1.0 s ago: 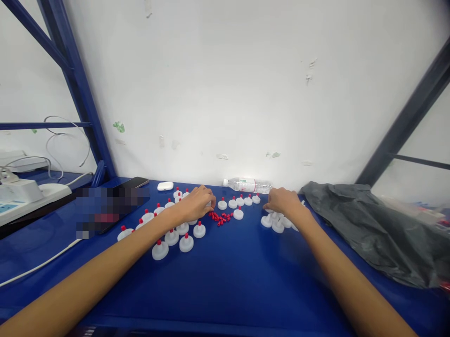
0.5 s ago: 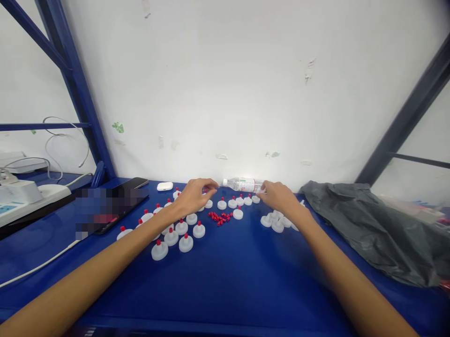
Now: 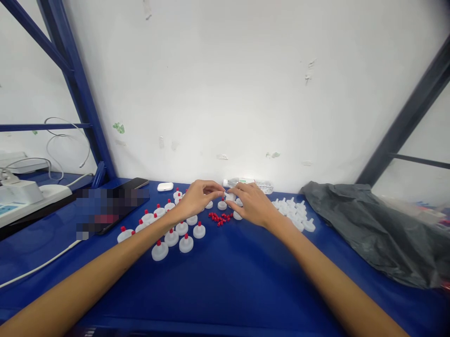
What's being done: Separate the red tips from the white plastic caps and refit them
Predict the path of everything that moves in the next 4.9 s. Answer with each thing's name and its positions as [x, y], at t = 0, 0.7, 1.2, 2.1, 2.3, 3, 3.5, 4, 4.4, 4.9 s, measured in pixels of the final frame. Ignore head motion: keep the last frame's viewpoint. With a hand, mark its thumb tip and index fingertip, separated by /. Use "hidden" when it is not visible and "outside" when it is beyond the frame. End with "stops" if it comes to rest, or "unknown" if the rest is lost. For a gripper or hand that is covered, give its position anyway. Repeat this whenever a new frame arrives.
left hand: [227, 193]/[227, 194] [223, 192]/[224, 197] [222, 189]/[217, 203] [218, 193]/[214, 203] [217, 193]/[214, 205] [221, 186]/[217, 202] [222, 188]/[217, 203] [218, 193]/[216, 203] [217, 190]/[217, 200] [221, 191]/[221, 193]
right hand: [228, 201]/[228, 193] [226, 202]/[225, 190] [220, 203]/[217, 198] [220, 202]/[215, 196] [220, 203]/[216, 196] [224, 191]/[224, 185] [221, 194]/[220, 189] [219, 198]/[221, 190] [217, 194]/[218, 188] [224, 190]/[224, 188]

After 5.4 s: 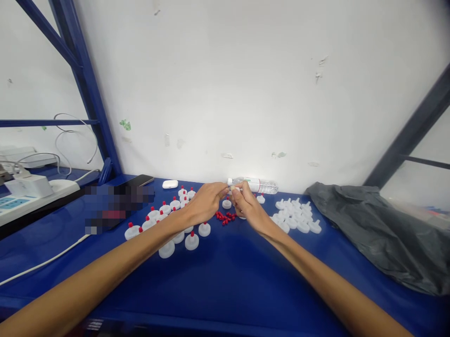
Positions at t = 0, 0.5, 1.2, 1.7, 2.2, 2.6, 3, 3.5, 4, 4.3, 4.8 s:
white plastic cap: [236, 190] [235, 188] [231, 191] [227, 190] [228, 191] [229, 198] [229, 204] [230, 202] [229, 202] stops
left hand: [226, 191]/[222, 202] [230, 186]/[224, 201] [234, 188]/[232, 182] [240, 192]/[240, 196] [240, 193]/[239, 197] [233, 184]/[235, 204] [235, 188]/[242, 208] [236, 191]/[242, 210] [234, 187]/[243, 206] [232, 186]/[242, 206] [239, 192]/[244, 208]
right hand: [234, 189]/[234, 195] [233, 187]/[231, 190] [231, 187]/[223, 188] [227, 190]/[224, 202] [230, 190]/[223, 204] [231, 189]/[225, 201] [229, 187]/[226, 204] [231, 186]/[227, 201] [231, 186]/[227, 202] [230, 187]/[226, 200] [227, 193]/[229, 201]

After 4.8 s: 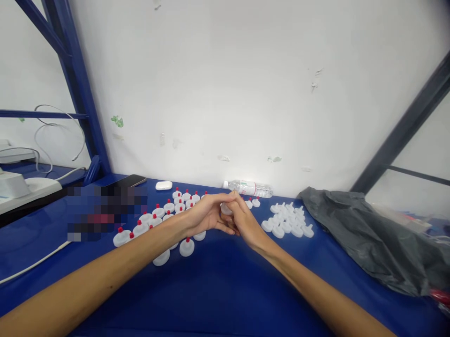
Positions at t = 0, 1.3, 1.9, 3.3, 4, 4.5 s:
white plastic cap: hidden hidden [269, 222] [239, 206] [237, 203] [241, 204]
small red tip: hidden hidden [212, 216] [230, 206] [229, 203] [233, 203]
right hand: [225, 197]/[227, 205] [249, 195]/[251, 201] [265, 229]/[265, 221] [234, 211]/[234, 193] [234, 210]/[231, 197] [241, 205]/[235, 201]

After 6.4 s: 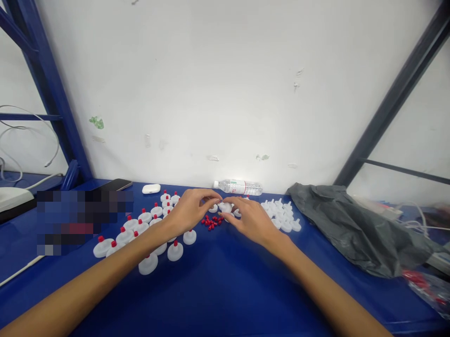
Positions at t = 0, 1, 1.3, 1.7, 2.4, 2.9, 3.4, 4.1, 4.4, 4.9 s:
white plastic cap: hidden hidden hidden hidden hidden [265, 206] [256, 197] [226, 209] stops
small red tip: hidden hidden hidden hidden hidden [206, 219] [207, 216] [219, 205] stops
left hand: [220, 199]/[225, 203] [221, 199]/[210, 217] [220, 204]/[212, 217] [217, 200]/[209, 213] [195, 208]/[195, 214] [205, 218]/[203, 218] [205, 215]/[203, 218] [215, 206]/[219, 207] stops
right hand: [222, 214]/[221, 203] [222, 213]/[217, 198] [224, 213]/[217, 199] [219, 213]/[215, 200] [266, 200]/[268, 202] [264, 213]/[268, 209] [256, 198]/[258, 193] [222, 219]/[218, 200] stops

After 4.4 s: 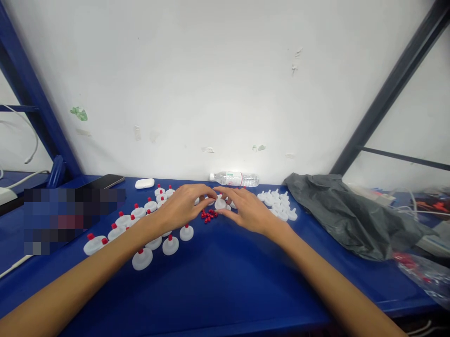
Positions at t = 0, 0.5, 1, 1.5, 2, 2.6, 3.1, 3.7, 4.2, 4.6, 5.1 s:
white plastic cap: [221, 203] [221, 203] [221, 196] [217, 198] [201, 201] [196, 206] hidden hidden hidden hidden hidden
white plastic cap: hidden hidden hidden hidden hidden hidden hidden [236, 187] [218, 199] stops
small red tip: hidden hidden hidden hidden hidden hidden [204, 210] [201, 197] [213, 194] [214, 195] hidden
left hand: [212, 199]/[217, 200] [211, 201]/[216, 201] [211, 195]/[209, 204] [212, 195]/[207, 208] [197, 195]/[201, 199] [196, 198]/[199, 202] [202, 207]/[203, 211] [203, 196]/[201, 197] [214, 195]/[215, 196] [215, 195]/[216, 199] [215, 191]/[202, 208]
right hand: [218, 212]/[214, 192] [219, 209]/[214, 191] [219, 204]/[218, 190] [216, 205]/[218, 198] [240, 184]/[238, 182] [259, 184]/[258, 185] [256, 197]/[258, 198] [237, 191]/[231, 185] [220, 209]/[212, 209] [222, 204]/[213, 202] [221, 205]/[229, 210]

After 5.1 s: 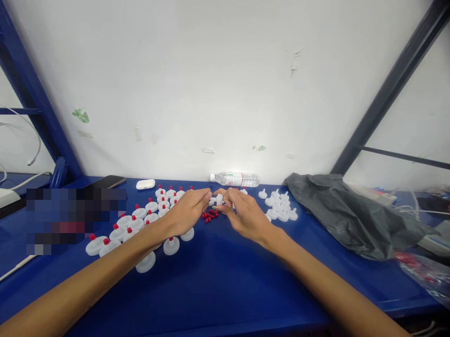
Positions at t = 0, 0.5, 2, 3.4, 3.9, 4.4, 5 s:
white plastic cap: hidden hidden hidden [221, 197] [219, 198] [211, 201] [196, 204]
left hand: [215, 192]/[203, 209] [210, 191]/[203, 206] [203, 201]/[203, 203] [215, 196]/[215, 200] [216, 194]/[206, 209] [211, 195]/[198, 209] [200, 204]/[184, 213]
right hand: [222, 206]/[229, 211] [218, 204]/[217, 197] [257, 190]/[260, 195] [222, 206]/[215, 193] [224, 204]/[223, 204] [216, 209]/[215, 202] [243, 183]/[241, 187]

